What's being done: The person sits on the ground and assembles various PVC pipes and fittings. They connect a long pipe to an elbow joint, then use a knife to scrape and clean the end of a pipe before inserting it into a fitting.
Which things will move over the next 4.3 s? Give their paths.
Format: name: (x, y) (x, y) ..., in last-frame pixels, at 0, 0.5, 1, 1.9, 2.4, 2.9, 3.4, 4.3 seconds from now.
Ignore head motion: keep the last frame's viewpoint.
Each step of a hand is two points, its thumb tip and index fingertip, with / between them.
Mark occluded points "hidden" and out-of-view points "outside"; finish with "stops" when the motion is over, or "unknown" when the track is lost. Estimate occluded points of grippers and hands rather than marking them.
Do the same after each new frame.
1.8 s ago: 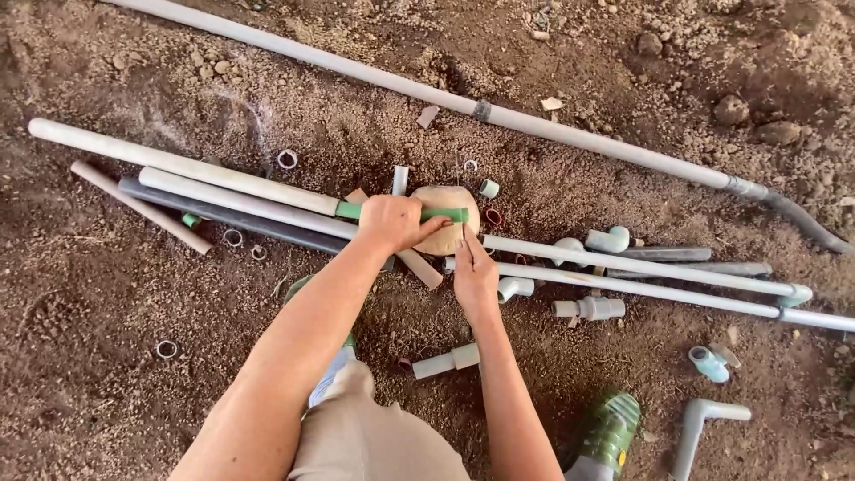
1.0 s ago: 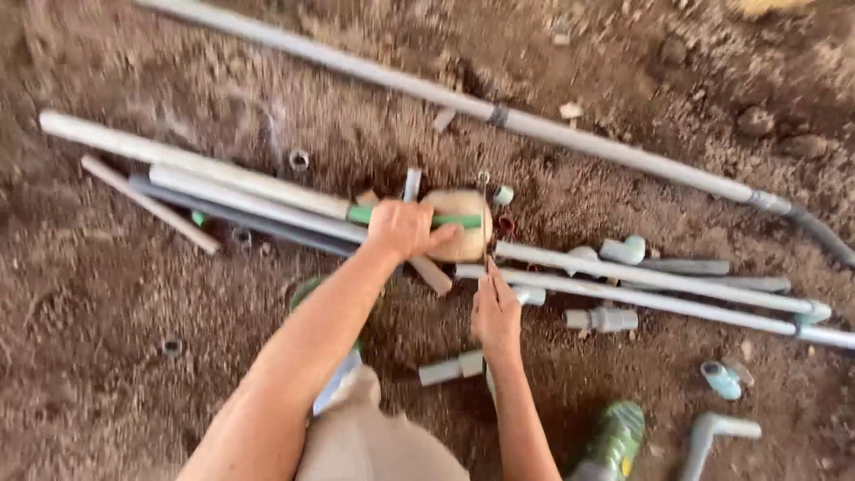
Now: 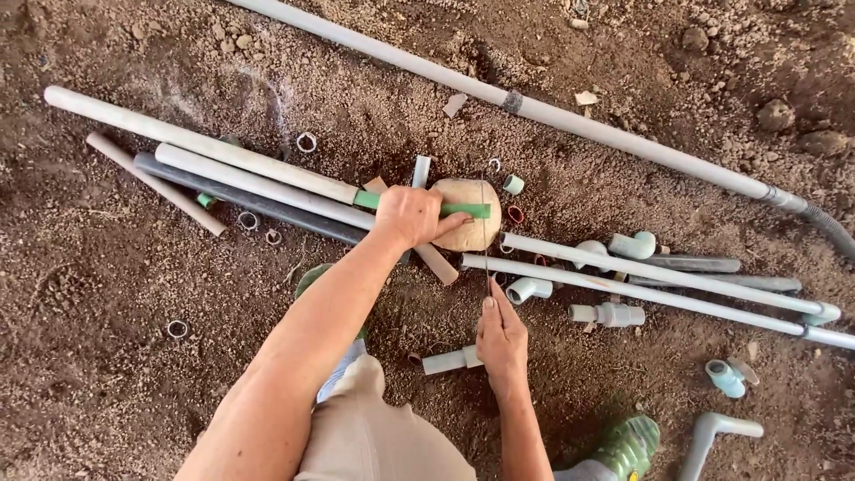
thin hacksaw blade: (488, 270) (487, 234) (482, 275) (484, 267) (483, 225) (484, 275) (485, 218) (485, 216)
right hand: (490, 301)/(491, 279) (491, 254)/(488, 238) (487, 302)/(485, 286) (489, 296)/(489, 280) (490, 241)/(490, 227) (487, 303)/(486, 283) (488, 237)/(490, 223) (487, 230)/(488, 217)

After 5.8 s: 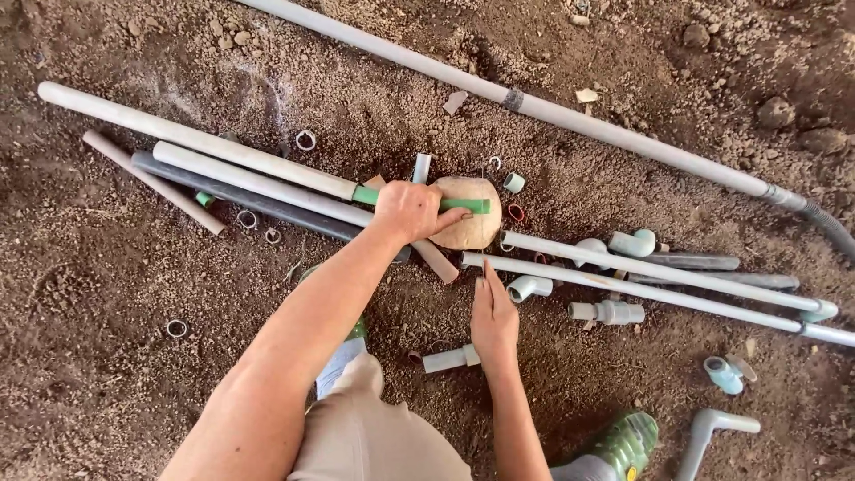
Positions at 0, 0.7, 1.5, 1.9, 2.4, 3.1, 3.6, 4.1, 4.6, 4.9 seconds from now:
thin hacksaw blade: (484, 255) (487, 262) (479, 232) (488, 271) (484, 235) (483, 223) (482, 282) (483, 240) (486, 271) (482, 221)
right hand: (482, 282)/(486, 262) (491, 286)/(491, 267) (476, 255)/(482, 241) (482, 308)/(492, 287) (481, 257)/(487, 238) (481, 238)/(487, 223) (483, 309)/(486, 290) (483, 256)/(489, 240) (489, 305)/(492, 287) (481, 243)/(487, 229)

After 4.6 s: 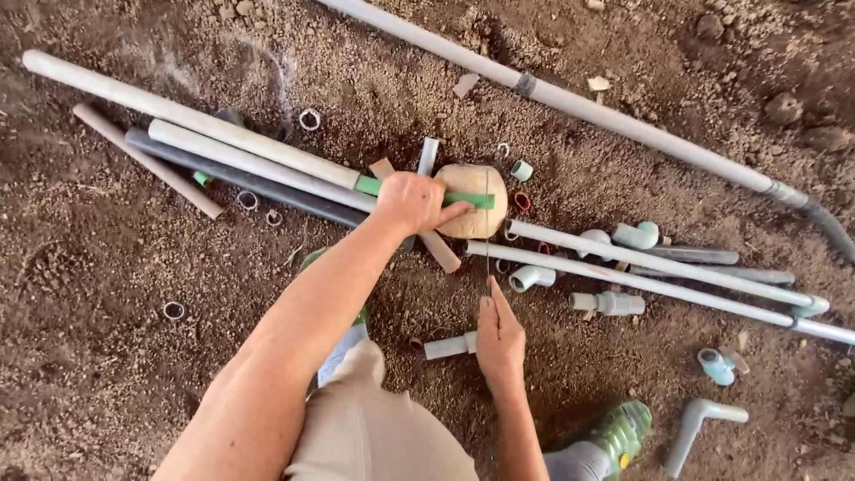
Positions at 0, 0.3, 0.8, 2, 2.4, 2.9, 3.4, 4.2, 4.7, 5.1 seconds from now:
thin hacksaw blade: (488, 267) (486, 216) (485, 267) (488, 252) (486, 233) (486, 218) (490, 268) (485, 268) (484, 228) (485, 245)
right hand: (491, 301)/(492, 283) (485, 238)/(490, 224) (481, 308)/(489, 284) (489, 280)/(491, 259) (482, 259)/(487, 239) (484, 235)/(490, 223) (492, 301)/(493, 282) (486, 296)/(490, 278) (480, 249)/(486, 233) (485, 265)/(489, 252)

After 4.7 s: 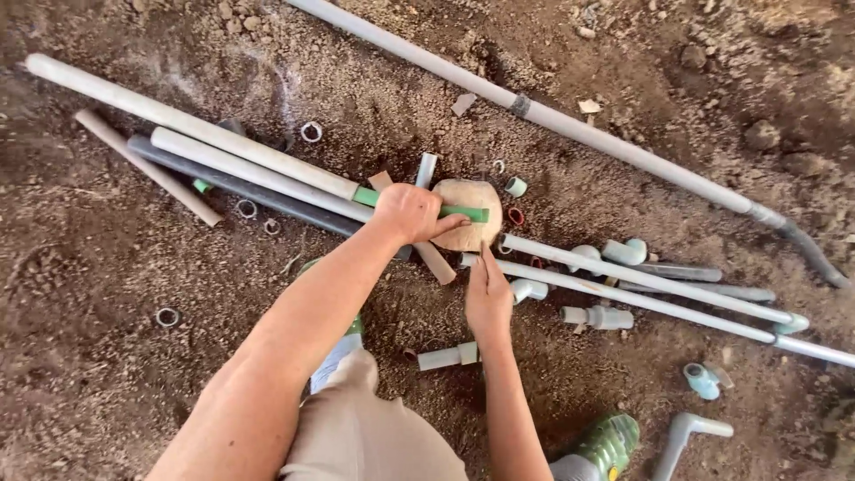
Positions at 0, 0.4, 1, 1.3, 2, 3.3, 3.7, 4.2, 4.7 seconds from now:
thin hacksaw blade: (481, 240) (481, 257) (475, 279) (479, 225) (481, 223) (469, 285) (478, 254) (476, 278) (478, 246)
right hand: (477, 260)/(483, 245) (481, 277)/(484, 263) (478, 308)/(480, 293) (477, 240)/(481, 227) (480, 241)/(482, 228) (467, 320)/(474, 299) (477, 276)/(481, 263) (475, 311)/(477, 294) (473, 269)/(479, 251)

